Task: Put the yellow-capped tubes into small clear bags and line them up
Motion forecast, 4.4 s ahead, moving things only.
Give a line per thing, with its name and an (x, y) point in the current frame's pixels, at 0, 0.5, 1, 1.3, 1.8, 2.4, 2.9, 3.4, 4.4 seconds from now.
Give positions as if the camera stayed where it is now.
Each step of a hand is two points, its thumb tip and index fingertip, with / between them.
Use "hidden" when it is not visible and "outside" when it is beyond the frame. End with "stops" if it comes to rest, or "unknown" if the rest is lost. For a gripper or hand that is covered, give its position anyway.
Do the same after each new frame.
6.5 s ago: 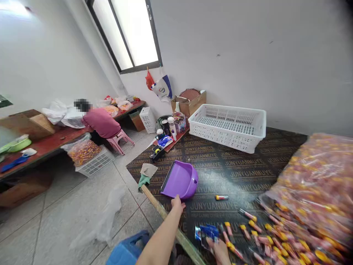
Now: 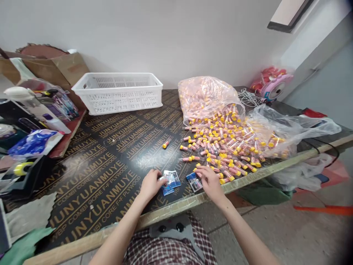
yellow-capped pink tube: hidden hidden hidden hidden hidden hidden (197, 172) (197, 172) (174, 169)
small clear bag with blue print: hidden hidden hidden hidden hidden hidden hidden (159, 185) (154, 172)
small clear bag with blue print: (194, 182) (187, 179) stops
small clear bag with blue print: (172, 178) (168, 180) (166, 177) (170, 179) (177, 180) (192, 181) (176, 179) (177, 183) hidden
stack of clear bags with blue print: (169, 185) (169, 185) (169, 185) (169, 185) (167, 187) (162, 188) (158, 189) (165, 188) (163, 184)
left hand: (166, 180)/(163, 178) (167, 183)/(164, 175) (164, 175)/(159, 178) (163, 176)/(160, 180) (162, 181)/(166, 175) (162, 196)/(158, 183) (152, 179)/(154, 180) (162, 191)/(154, 184) (152, 168)/(151, 171)
right hand: (201, 176)/(192, 172) (171, 179)/(170, 176) (168, 177)/(169, 172) (173, 171)/(174, 173) (178, 175)/(180, 176) (191, 176)/(191, 172) (178, 177)/(175, 169) (180, 181)/(178, 173) (173, 173)/(173, 167)

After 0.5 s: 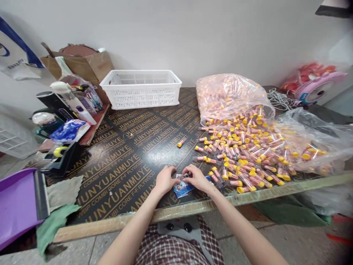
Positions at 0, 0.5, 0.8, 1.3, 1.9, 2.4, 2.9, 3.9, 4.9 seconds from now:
yellow-capped pink tube: hidden hidden hidden hidden hidden (213, 176) (213, 176) (189, 170) (177, 179)
small clear bag with blue print: hidden hidden hidden hidden hidden hidden (172, 183) (168, 169) (174, 175)
small clear bag with blue print: (181, 180) (180, 177) (184, 179) (192, 181) (207, 185) (190, 180) (190, 184) hidden hidden
stack of clear bags with blue print: (183, 189) (183, 189) (183, 189) (181, 186) (176, 187) (174, 187) (179, 187) (180, 182) (180, 182)
left hand: (179, 182)/(177, 174) (178, 174)/(173, 176) (178, 175)/(173, 179) (175, 180)/(179, 174) (175, 195)/(171, 181) (166, 176)/(168, 178) (175, 189)/(167, 181) (166, 166)/(165, 168) (177, 170)/(177, 174)
right hand: (184, 179)/(183, 176) (182, 177)/(183, 172) (188, 171)/(189, 173) (192, 176)/(195, 177) (206, 179)/(206, 175) (192, 178)/(189, 169) (193, 183)/(192, 174) (188, 174)/(188, 168) (184, 185)/(186, 161)

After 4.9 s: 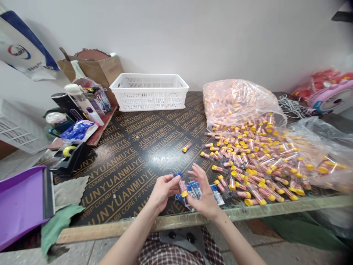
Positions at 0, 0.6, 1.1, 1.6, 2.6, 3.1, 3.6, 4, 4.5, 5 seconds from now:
yellow-capped pink tube: (183, 188) (185, 190) (165, 171) (159, 168) stops
yellow-capped pink tube: (187, 147) (187, 147) (187, 147) (187, 158) (192, 181) (187, 184) (187, 183) (181, 184) (186, 184) (180, 185)
small clear bag with blue print: (181, 183) (184, 186) (165, 168) (159, 167) stops
small clear bag with blue print: hidden hidden (180, 193) (185, 193) (174, 174) (173, 175) (173, 175) (173, 176) (169, 175) (175, 179)
left hand: (182, 178)/(182, 181) (186, 182)/(185, 186) (170, 168)/(164, 166) (187, 189)/(184, 188) (172, 172)/(169, 172) (169, 170)/(170, 174) (166, 170)/(167, 175) (171, 172)/(169, 174) (163, 169)/(163, 175) (175, 175)/(172, 174)
right hand: (189, 193)/(192, 169) (190, 200)/(188, 171) (188, 168)/(187, 149) (188, 161)/(184, 155) (197, 190)/(196, 183) (194, 195)/(191, 187) (195, 196)/(190, 186) (192, 197)/(185, 191) (197, 196)/(191, 189) (191, 197)/(186, 186)

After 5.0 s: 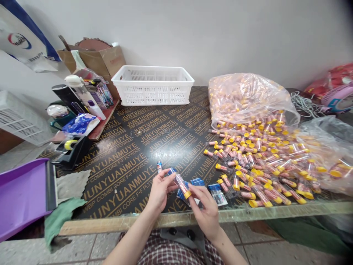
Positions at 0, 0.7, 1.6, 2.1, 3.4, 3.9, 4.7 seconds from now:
yellow-capped pink tube: (183, 185) (186, 195) (153, 170) (157, 169) stops
yellow-capped pink tube: (209, 153) (209, 153) (209, 153) (206, 153) (193, 181) (188, 185) (189, 180)
small clear bag with blue print: (178, 179) (185, 192) (153, 167) (157, 167) stops
small clear bag with blue print: hidden hidden (185, 192) (186, 192) (174, 177) (171, 175) (173, 172)
left hand: (177, 174)/(174, 171) (189, 188)/(187, 189) (161, 165)/(153, 161) (184, 183)/(179, 183) (172, 170)/(168, 170) (166, 166)/(164, 172) (170, 169)/(168, 171)
right hand: (193, 197)/(188, 185) (190, 205)/(189, 177) (202, 163)/(206, 149) (204, 157)/(202, 146) (198, 192)/(195, 183) (193, 196)/(190, 186) (193, 191)/(191, 181)

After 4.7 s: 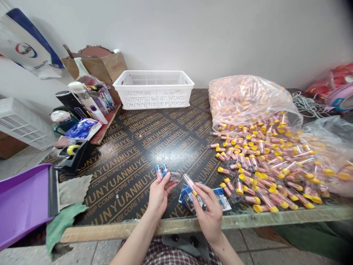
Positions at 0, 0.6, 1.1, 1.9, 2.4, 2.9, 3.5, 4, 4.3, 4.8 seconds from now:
yellow-capped pink tube: (191, 185) (184, 191) (188, 197) (153, 173) (152, 174) stops
yellow-capped pink tube: (226, 188) (226, 188) (226, 188) (226, 188) (231, 184) (237, 179) (210, 189) (200, 187) (196, 190) (187, 192)
small clear bag with blue print: (174, 177) (183, 186) (187, 194) (153, 171) (152, 173) stops
small clear bag with blue print: hidden hidden hidden (187, 198) (187, 198) (188, 198) (190, 196) (182, 182) (178, 179) (181, 184)
left hand: (171, 174)/(170, 175) (186, 186)/(185, 184) (193, 195)/(194, 196) (163, 171)/(154, 169) unknown
right hand: (196, 196)/(192, 185) (191, 199)/(192, 179) (192, 209)/(192, 180) (198, 195)/(204, 171) (233, 184)/(229, 175) (231, 182)/(230, 165) (210, 189)/(208, 184) (206, 199)/(203, 191) (202, 204)/(200, 193) (197, 204)/(189, 195)

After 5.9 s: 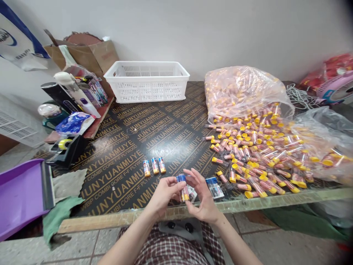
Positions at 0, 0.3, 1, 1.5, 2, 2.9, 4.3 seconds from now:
yellow-capped pink tube: (184, 189) (140, 168) stops
yellow-capped pink tube: (222, 177) (224, 175) (227, 171) (209, 176) (199, 175) (179, 182) (183, 191)
small clear bag with blue print: (183, 186) (140, 166) (143, 166) stops
small clear bag with blue print: hidden (184, 186) (183, 186) (185, 185) (181, 178) (170, 175) (181, 187)
left hand: (187, 182)/(186, 184) (146, 163)/(138, 161) (179, 179)/(177, 180) (179, 181)/(180, 184) (178, 176)/(172, 175) (165, 166)/(167, 171) (186, 184)/(183, 187)
right hand: (190, 201)/(193, 172) (206, 182)/(213, 164) (225, 172)/(225, 160) (206, 175)/(205, 169) (202, 181)/(199, 175) (187, 193)/(182, 184) (187, 202)/(188, 173)

